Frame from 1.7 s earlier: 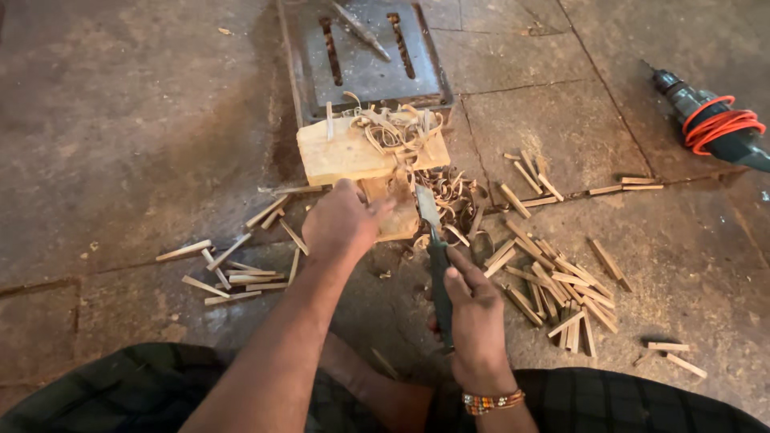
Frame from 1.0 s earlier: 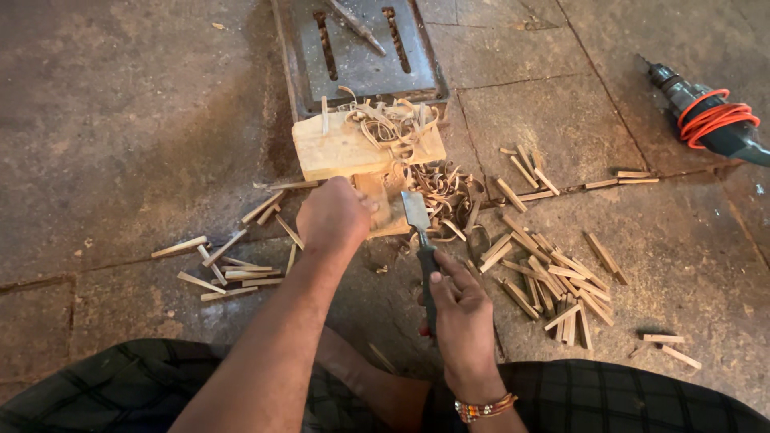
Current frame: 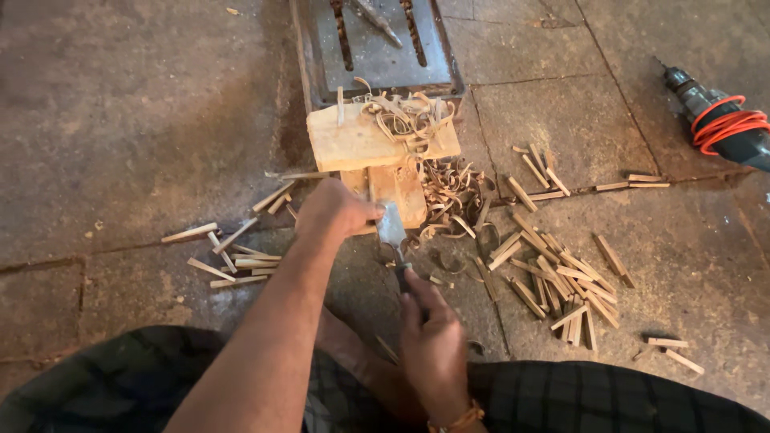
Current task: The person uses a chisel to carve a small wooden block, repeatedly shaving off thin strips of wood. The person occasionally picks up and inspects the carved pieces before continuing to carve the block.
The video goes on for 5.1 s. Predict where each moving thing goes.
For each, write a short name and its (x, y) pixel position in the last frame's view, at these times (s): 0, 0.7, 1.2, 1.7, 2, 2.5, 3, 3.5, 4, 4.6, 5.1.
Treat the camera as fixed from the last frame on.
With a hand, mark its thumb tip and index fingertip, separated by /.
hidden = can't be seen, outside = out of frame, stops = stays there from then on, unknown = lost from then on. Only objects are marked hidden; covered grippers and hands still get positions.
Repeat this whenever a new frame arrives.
chisel with dark green handle: (399, 262) (430, 237) (436, 239) (453, 255) (453, 255) (453, 255) (453, 255) (453, 255) (453, 255) (423, 252) (435, 260)
small wooden peg: (367, 186) (368, 177) hidden hidden hidden hidden (280, 239) stops
small wooden peg: hidden hidden hidden hidden (510, 233) (508, 201) (471, 231) (455, 234) (414, 183) (371, 196) (374, 192)
left hand: (382, 210)/(351, 211) (382, 187)/(355, 199) (355, 193)/(355, 170) (274, 198)/(258, 187) (303, 201)/(290, 183) (377, 201)/(374, 189) (460, 249)/(457, 225) (453, 233)/(457, 213) (406, 190)/(405, 176) (371, 220)/(369, 208) (353, 223)/(378, 198)
right hand: (407, 295)/(410, 271) (429, 269)/(427, 247) (405, 284)/(412, 262) (508, 214)/(512, 217) (524, 253)/(531, 252) (517, 204)/(507, 191) (478, 230)/(469, 197) (457, 238)/(448, 199) (452, 229)/(456, 201) (401, 305)/(427, 261) (425, 314)/(441, 265)

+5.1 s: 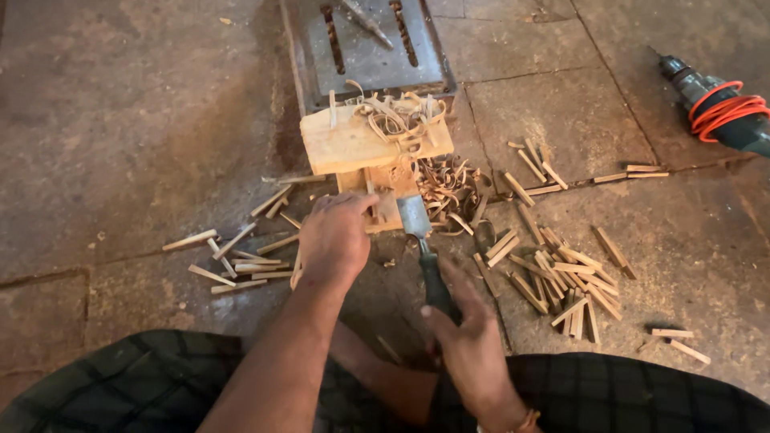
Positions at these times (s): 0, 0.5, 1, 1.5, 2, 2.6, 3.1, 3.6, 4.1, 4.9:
chisel with dark green handle: (427, 256) (408, 272) (406, 273) (408, 286) (382, 199) (417, 214) (419, 250) (395, 273) (398, 267) (400, 216)
left hand: (351, 225)/(375, 199) (364, 227)/(376, 197) (362, 227)/(374, 197) (418, 221)/(416, 215) (455, 231)/(447, 240) (371, 173)/(361, 177) (375, 196)/(364, 199) (376, 191)/(365, 197) (376, 193)/(365, 199) (372, 209)/(361, 209)
right hand: (426, 312)/(441, 263) (416, 313)/(421, 283) (414, 312)/(419, 282) (408, 312)/(413, 286) (405, 294)/(407, 289) (439, 247)/(421, 230) (429, 291)/(432, 269) (411, 314)/(413, 286) (416, 309)/(418, 282) (416, 244)/(414, 221)

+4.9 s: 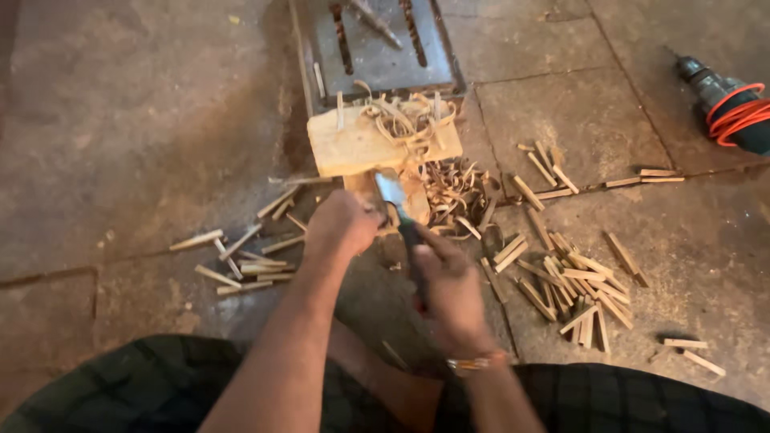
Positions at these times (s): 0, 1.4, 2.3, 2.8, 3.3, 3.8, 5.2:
chisel with dark green handle: (405, 224) (418, 266) (409, 272) (408, 273) (409, 271) (409, 274) (439, 221)
small wooden peg: hidden (372, 189) (370, 187) (371, 186) (371, 186) (371, 187) (375, 205)
left hand: (379, 210)/(367, 210) (376, 202)/(361, 205) (379, 200)/(363, 205) (378, 200)/(362, 203) (378, 200)/(362, 203) (381, 212)/(359, 222) (378, 187)/(357, 192)
right hand: (422, 247)/(420, 224) (431, 304)/(432, 276) (425, 309)/(424, 282) (424, 311)/(423, 284) (425, 309)/(425, 283) (427, 309)/(425, 285) (458, 252)/(448, 231)

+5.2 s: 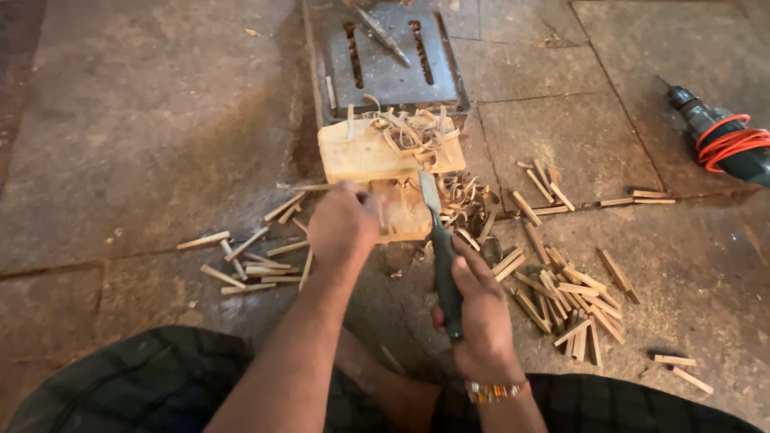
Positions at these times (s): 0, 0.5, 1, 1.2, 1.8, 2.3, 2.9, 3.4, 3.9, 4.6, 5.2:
chisel with dark green handle: (439, 231) (427, 262) (414, 276) (413, 276) (405, 277) (390, 232) (421, 259) (411, 276) (396, 234) (421, 260) (409, 277)
small wooden peg: (378, 213) (374, 194) (375, 192) (374, 191) (379, 201) (375, 198) (370, 194) stops
left hand: (381, 196)/(360, 200) (384, 206)/(373, 212) (386, 203)/(376, 212) (386, 203)/(377, 211) (389, 230)/(357, 227) (376, 195)/(355, 204) (383, 206)/(372, 208) (380, 202)/(370, 205) (386, 211)/(369, 216) (385, 210)/(370, 209) (380, 204)/(367, 208)
right hand: (458, 261)/(448, 241) (439, 296)/(438, 275) (426, 313)/(426, 289) (425, 313)/(427, 287) (413, 310)/(418, 287) (399, 255)/(399, 236) (434, 290)/(432, 270) (425, 306)/(427, 282) (400, 267)/(406, 249) (430, 291)/(430, 272) (423, 311)/(423, 288)

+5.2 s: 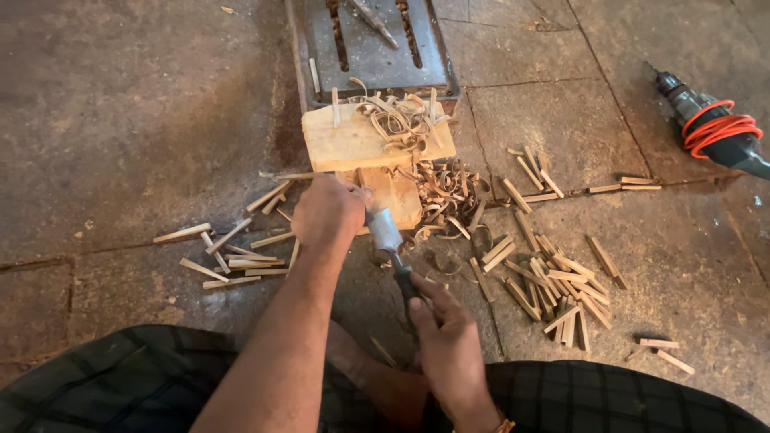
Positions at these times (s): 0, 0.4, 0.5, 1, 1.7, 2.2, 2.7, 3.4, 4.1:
chisel with dark green handle: (399, 267) (399, 271) (398, 270) (378, 225) (408, 250) (396, 260) (394, 256) (407, 260) (407, 260)
small wooden peg: (360, 180) (359, 181) (360, 182) (360, 182) (361, 183) (397, 175) hidden hidden hidden
small wooden peg: (526, 231) (526, 231) (526, 231) (526, 231) (526, 231) (526, 231) (526, 231) (526, 231) (517, 217)
left hand: (369, 193)/(355, 198) (369, 193)/(354, 198) (372, 200)/(346, 204) (373, 199)/(343, 203) (371, 196)/(357, 202) (388, 194)/(398, 175) (375, 190)/(372, 197) (249, 241)/(257, 239) (278, 236)/(279, 222)
right hand: (413, 301)/(413, 278) (414, 306)/(417, 284) (414, 305)/(416, 283) (389, 261)/(393, 243) (409, 283)/(414, 263) (391, 289)/(401, 278) (392, 291)/(401, 283) (532, 198)/(534, 199) (508, 229)/(512, 225)

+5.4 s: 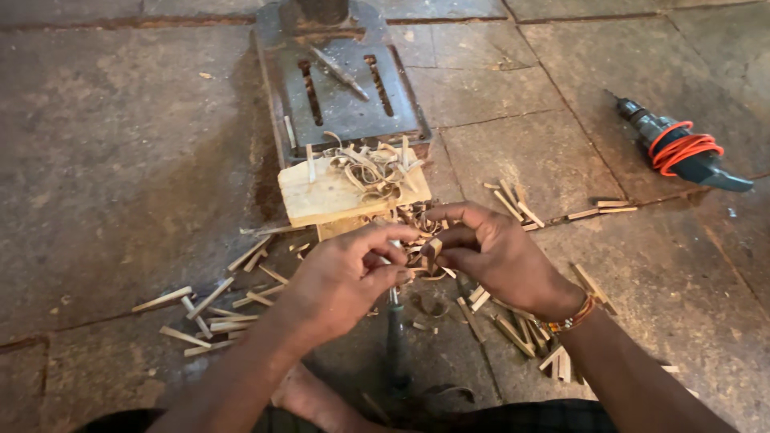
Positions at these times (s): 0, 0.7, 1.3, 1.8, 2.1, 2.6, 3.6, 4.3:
chisel with dark green handle: (396, 313) (396, 313) (393, 305) (413, 301) (395, 315) (388, 316) (377, 280) (410, 289)
small wooden peg: (432, 250) (347, 238) (341, 234) (351, 234) (346, 228) (345, 226) hidden hidden
left hand: (404, 276)/(414, 238) (352, 262)/(346, 253) (355, 244)/(340, 245) (361, 237)/(348, 239) (362, 233)/(348, 241) (365, 233)/(348, 239) (363, 248)/(337, 253) (371, 238)/(349, 239)
right hand: (440, 258)/(424, 217) (414, 303)/(423, 280) (385, 363)/(408, 326) (419, 361)/(434, 309) (412, 358)/(416, 316) (408, 359)/(412, 320) (383, 306)/(391, 282) (421, 313)/(420, 292)

